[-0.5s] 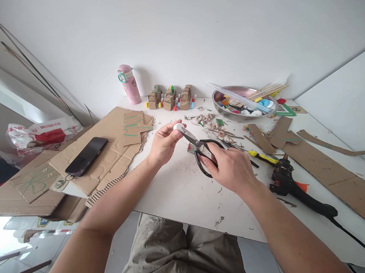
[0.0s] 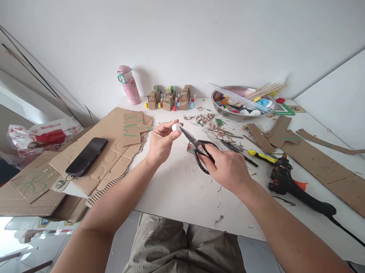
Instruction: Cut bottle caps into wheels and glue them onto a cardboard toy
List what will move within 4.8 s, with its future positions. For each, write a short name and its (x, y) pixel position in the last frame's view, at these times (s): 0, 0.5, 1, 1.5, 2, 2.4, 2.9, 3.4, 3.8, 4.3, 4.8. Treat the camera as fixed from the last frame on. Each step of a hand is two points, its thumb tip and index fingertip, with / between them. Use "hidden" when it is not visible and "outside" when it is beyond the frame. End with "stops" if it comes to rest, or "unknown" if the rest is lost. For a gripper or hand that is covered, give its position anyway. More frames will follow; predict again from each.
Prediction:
black-handled scissors: (198, 147) (206, 142) (224, 138) (223, 134) (227, 131) (268, 110) (235, 125) (225, 139) (222, 149) (233, 143) (223, 155)
white bottle cap: (177, 128) (187, 137) (199, 149) (199, 150) (208, 158) (203, 154) (193, 143) (182, 137) hidden hidden hidden
left hand: (180, 131)/(174, 122) (188, 139)/(187, 135) (205, 157)/(196, 147) (206, 157)/(198, 148) (211, 161)/(207, 152) (203, 158)/(203, 147) (194, 139)/(196, 139) (179, 131)/(183, 133) (197, 150)/(189, 156) (193, 164)/(188, 162) (187, 160)/(186, 160)
right hand: (195, 152)/(196, 153) (196, 149)/(207, 150) (195, 151)/(215, 152) (195, 150)/(215, 150) (213, 140)/(216, 137) (237, 125)/(244, 123) (221, 127)/(220, 133) (221, 149)/(229, 147) (227, 162)/(230, 157) (237, 156)/(241, 155) (229, 164)/(231, 163)

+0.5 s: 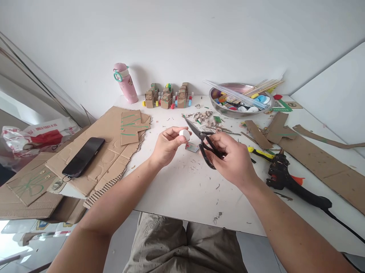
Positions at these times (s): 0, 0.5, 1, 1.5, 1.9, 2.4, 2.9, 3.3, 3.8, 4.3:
black-handled scissors: (204, 140) (222, 135) (221, 131) (224, 128) (266, 106) (232, 121) (222, 136) (220, 146) (231, 140) (221, 152)
white bottle cap: (184, 135) (197, 147) (197, 147) (205, 155) (201, 151) (191, 140) (180, 135) hidden hidden hidden
left hand: (185, 136)/(185, 132) (203, 154)/(194, 145) (204, 155)/(196, 146) (209, 158)/(205, 149) (201, 155)/(201, 145) (192, 137)/(194, 136) (177, 128)/(180, 131) (195, 147)/(188, 154) (191, 162)/(187, 160) (185, 158)/(184, 158)
right hand: (193, 147)/(205, 147) (193, 149)/(213, 149) (193, 148)/(212, 148) (211, 137)/(214, 135) (235, 122)/(242, 120) (218, 123)/(218, 130) (219, 146)/(227, 144) (225, 159)/(228, 154) (235, 153)/(239, 152) (227, 161)/(229, 160)

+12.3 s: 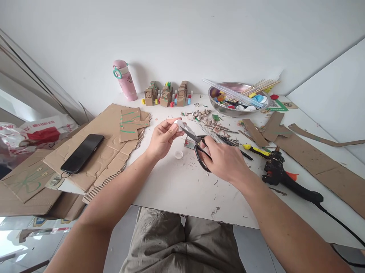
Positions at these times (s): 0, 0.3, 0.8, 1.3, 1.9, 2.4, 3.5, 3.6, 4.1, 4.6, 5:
black-handled scissors: (199, 144) (198, 144) (198, 147) (199, 147) (215, 137) (227, 140) hidden hidden hidden hidden hidden
white bottle cap: (179, 124) (178, 127) (178, 125) (174, 120) (180, 128) (195, 144) (206, 140) (206, 140) (202, 143) (204, 140) (205, 140)
left hand: (178, 123)/(178, 122) (179, 125)/(177, 125) (179, 126)/(176, 120) (174, 117)/(170, 115) (185, 131)/(179, 125) (202, 151)/(195, 142) (184, 142)/(187, 144) (185, 142)/(187, 144) (181, 141)/(186, 143) (186, 140)/(187, 144) (188, 139)/(190, 142)
right hand: (195, 149)/(198, 149) (197, 149)/(197, 148) (190, 148)/(198, 160) (205, 148)/(203, 165) (211, 141)/(216, 142) (191, 145)/(193, 138) (198, 144)/(203, 138) (198, 144)/(203, 138) (195, 147)/(200, 140) (198, 145)/(201, 137) (200, 143)/(202, 136)

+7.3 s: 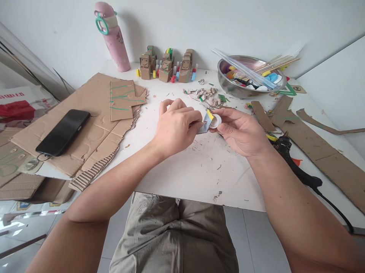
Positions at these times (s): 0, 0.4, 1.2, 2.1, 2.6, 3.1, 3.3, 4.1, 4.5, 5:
white bottle cap: (216, 121) (213, 121) (215, 123) (205, 116) (205, 113) (193, 103) stops
small folded cardboard toy piece: (205, 123) (204, 124) (198, 127) (195, 119) (195, 116) (185, 109) stops
black hot glue gun: (290, 162) (290, 162) (290, 162) hidden hidden (267, 92) (251, 104) (256, 106) (257, 106) (261, 105)
left hand: (193, 121)/(194, 130) (194, 123)/(195, 130) (194, 122)/(195, 130) (195, 117)/(190, 125) (196, 115)/(190, 123) (182, 106)/(179, 115) (182, 105)/(178, 114) (186, 103)/(178, 114) stops
right hand: (216, 125)/(207, 115) (205, 127)/(202, 116) (207, 128)/(204, 119) unknown

